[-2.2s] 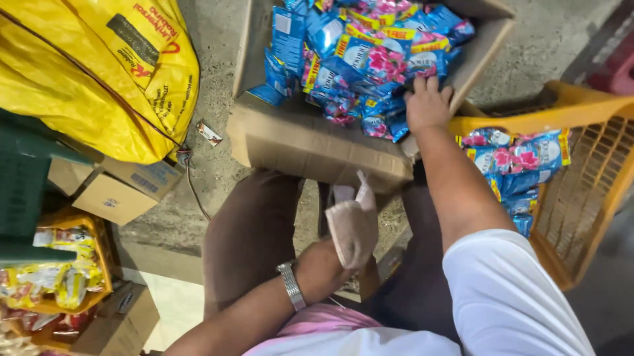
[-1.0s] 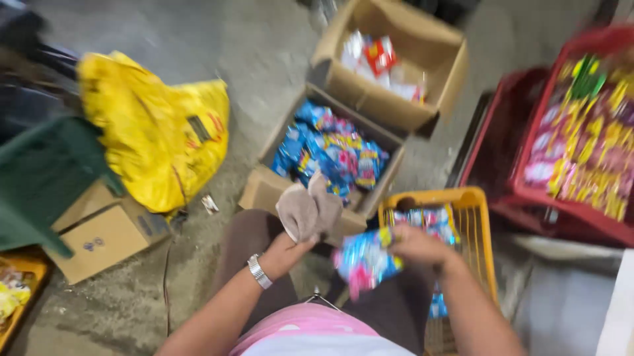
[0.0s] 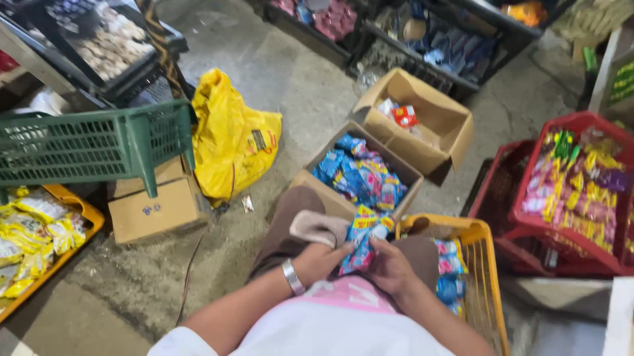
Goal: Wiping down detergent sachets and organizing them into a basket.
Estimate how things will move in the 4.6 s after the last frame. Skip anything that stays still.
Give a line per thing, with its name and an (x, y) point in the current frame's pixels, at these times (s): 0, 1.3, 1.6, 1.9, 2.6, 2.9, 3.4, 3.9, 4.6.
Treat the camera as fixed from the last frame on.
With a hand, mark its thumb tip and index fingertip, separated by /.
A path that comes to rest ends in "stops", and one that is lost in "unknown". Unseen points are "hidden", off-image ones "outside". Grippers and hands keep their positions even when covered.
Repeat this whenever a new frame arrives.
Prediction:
beige cloth: (319, 227) (249, 238) (297, 237) (345, 250) (282, 206) (354, 239) (321, 207) (345, 219) (332, 244)
bunch of blue Downy sachets: (365, 240) (318, 268) (381, 223) (417, 238) (358, 218) (315, 283) (350, 245) (347, 263) (382, 253)
left hand: (352, 247)/(351, 246) (236, 211)/(244, 195) (250, 238)/(259, 235) (244, 228)/(255, 228) (308, 218)/(303, 189) (341, 246)/(342, 214) (303, 219)/(304, 201) (333, 233)/(338, 214) (327, 274)/(335, 244)
right hand: (372, 240)/(362, 236) (334, 276)/(303, 252) (400, 225)/(372, 205) (423, 249)/(383, 202) (367, 214)/(355, 203) (347, 233)/(332, 227) (352, 254)/(339, 235) (339, 253)/(333, 237) (393, 251)/(374, 235)

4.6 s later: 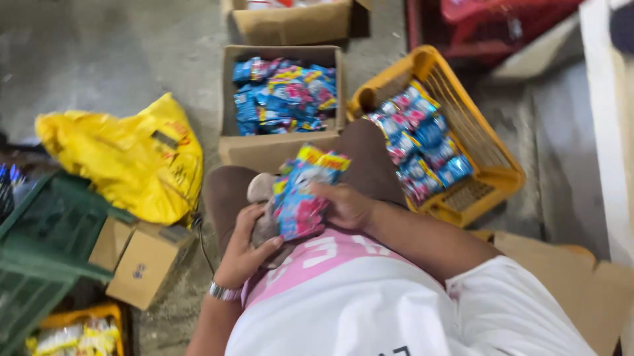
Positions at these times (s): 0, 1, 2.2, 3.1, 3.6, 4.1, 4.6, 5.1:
beige cloth: (263, 213) (298, 207) (299, 162) (288, 164) (304, 161) (301, 159) (301, 160) (293, 153)
bunch of blue Downy sachets: (305, 193) (376, 187) (406, 185) hidden hidden hidden hidden hidden
bunch of blue Downy sachets: hidden hidden hidden (302, 107) (302, 107) (297, 106) (297, 111) (305, 75)
left hand: (279, 242)/(267, 211) (285, 215)/(284, 196) (288, 168)/(284, 155) (280, 161)/(279, 159) (300, 162)/(298, 159) (300, 160)/(298, 157) (300, 159)/(299, 157) (288, 151)/(289, 148)
right hand: (311, 186)/(289, 180) (376, 189)/(353, 172) (419, 187)/(422, 183) (305, 111)/(306, 111) (296, 117)/(294, 113) (287, 111)/(286, 105) (293, 109)/(290, 102) (297, 65)/(290, 60)

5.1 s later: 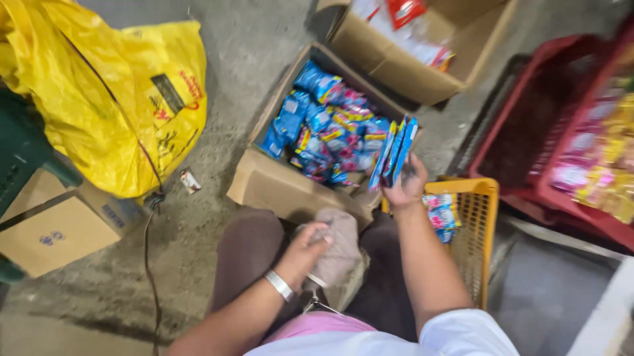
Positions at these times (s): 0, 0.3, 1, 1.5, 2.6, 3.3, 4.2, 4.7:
beige cloth: (335, 245) (330, 247) hidden hidden outside (312, 353) hidden hidden
bunch of blue Downy sachets: (394, 153) (412, 204) outside (349, 337) (376, 330) (360, 331) (339, 324) (322, 313)
left hand: (331, 242)/(330, 231) (314, 249)/(314, 229) outside/(344, 343) outside/(329, 329) outside outside/(336, 346) outside/(328, 323) outside/(313, 309)
right hand: (404, 157)/(397, 139) (420, 226)/(416, 192) outside outside/(375, 352) outside/(369, 342) outside/(373, 336) outside/(375, 335) (340, 343)/(347, 320)

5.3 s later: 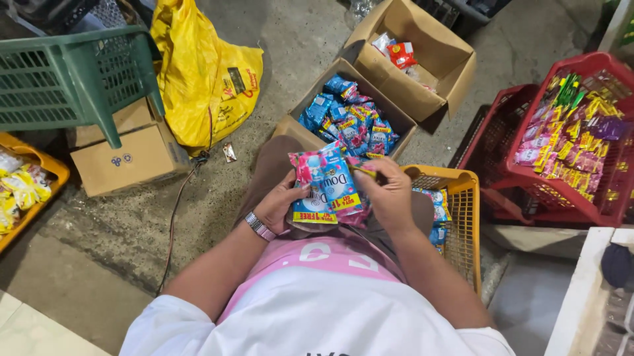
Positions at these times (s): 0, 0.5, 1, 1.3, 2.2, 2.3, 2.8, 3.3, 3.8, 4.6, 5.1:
beige cloth: hidden hidden hidden hidden (326, 208) (321, 223) (320, 221) (323, 183) (356, 181) (367, 202) (364, 189)
bunch of blue Downy sachets: (326, 186) (325, 193) (326, 226) (323, 229) (400, 207) (378, 213) (368, 221) (373, 205) (369, 209) (446, 235) (401, 280)
left hand: (308, 188)/(315, 165) (308, 194)/(316, 170) (310, 196)/(319, 187) (315, 208)/(328, 198) (321, 190)/(334, 181) (326, 202)/(339, 187) (329, 207)/(340, 199) (317, 179)/(327, 166) (334, 189)/(348, 175) (354, 210)/(364, 196) (355, 189)/(361, 177)
right hand: (359, 175)/(362, 171) (433, 146)/(439, 138) (303, 207)/(286, 200) (308, 202)/(310, 185) (389, 226)/(384, 205) (376, 230)/(374, 202) (360, 238)/(358, 194) (367, 203)/(363, 190) (353, 205)/(349, 192) (442, 238)/(435, 227) (402, 279)/(398, 275)

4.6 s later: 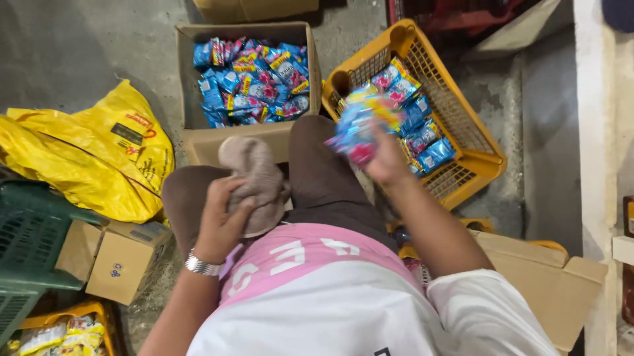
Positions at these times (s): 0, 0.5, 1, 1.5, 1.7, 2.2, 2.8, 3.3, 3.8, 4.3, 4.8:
beige cloth: (255, 183) (250, 166) (259, 148) (256, 147) (250, 151) (250, 166) (258, 161) (261, 161) (261, 159) stops
bunch of blue Downy sachets: (364, 125) (401, 158) (388, 152) (384, 158) (392, 158) stops
bunch of blue Downy sachets: hidden hidden hidden hidden hidden (256, 100) (256, 100) (256, 100) (260, 95) (254, 89) (245, 76)
left hand: (251, 203)/(245, 183) (240, 177)/(235, 160) (251, 159)/(247, 142) (248, 158)/(244, 143) (240, 158)/(236, 146) (245, 173)/(242, 164) (256, 166)/(256, 160) (259, 167)/(259, 161) (260, 168)/(260, 159) (259, 167)/(260, 158) (264, 167)/(263, 158)
right hand: (373, 121)/(362, 113) (404, 155)/(399, 154) (392, 161)/(404, 154) (398, 155)/(410, 144) (376, 122)/(384, 110) (282, 95)/(284, 94) (280, 95)/(283, 92) (259, 109)/(259, 105) (259, 99)/(264, 96) (253, 95)/(259, 88) (245, 88)/(251, 79)

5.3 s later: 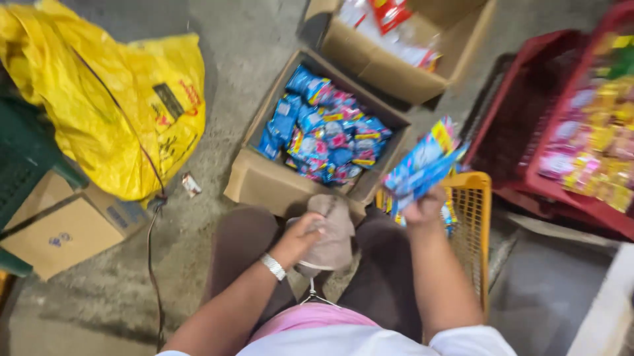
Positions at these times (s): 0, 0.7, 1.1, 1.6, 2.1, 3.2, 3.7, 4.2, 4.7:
beige cloth: (327, 232) (320, 314) (338, 354) (308, 339) (326, 329) (332, 321) (355, 309) (372, 297) (364, 301)
bunch of blue Downy sachets: (424, 166) (347, 331) (376, 303) (328, 329) (337, 333) (420, 307) (411, 292) (398, 274) (398, 274)
left hand: (323, 232)/(323, 221) (309, 330)/(314, 308) outside (305, 337)/(313, 333) (322, 322)/(324, 306) (325, 316)/(332, 291) (352, 302)/(356, 278) (366, 293)/(370, 275) (354, 296)/(356, 278)
right hand: (428, 185)/(415, 152) (342, 351)/(335, 315) (371, 315)/(364, 293) (321, 347)/(315, 329) (329, 351)/(324, 325) (411, 305)/(413, 300) (402, 290)/(406, 290) (390, 279)/(398, 275) (386, 269)/(394, 260)

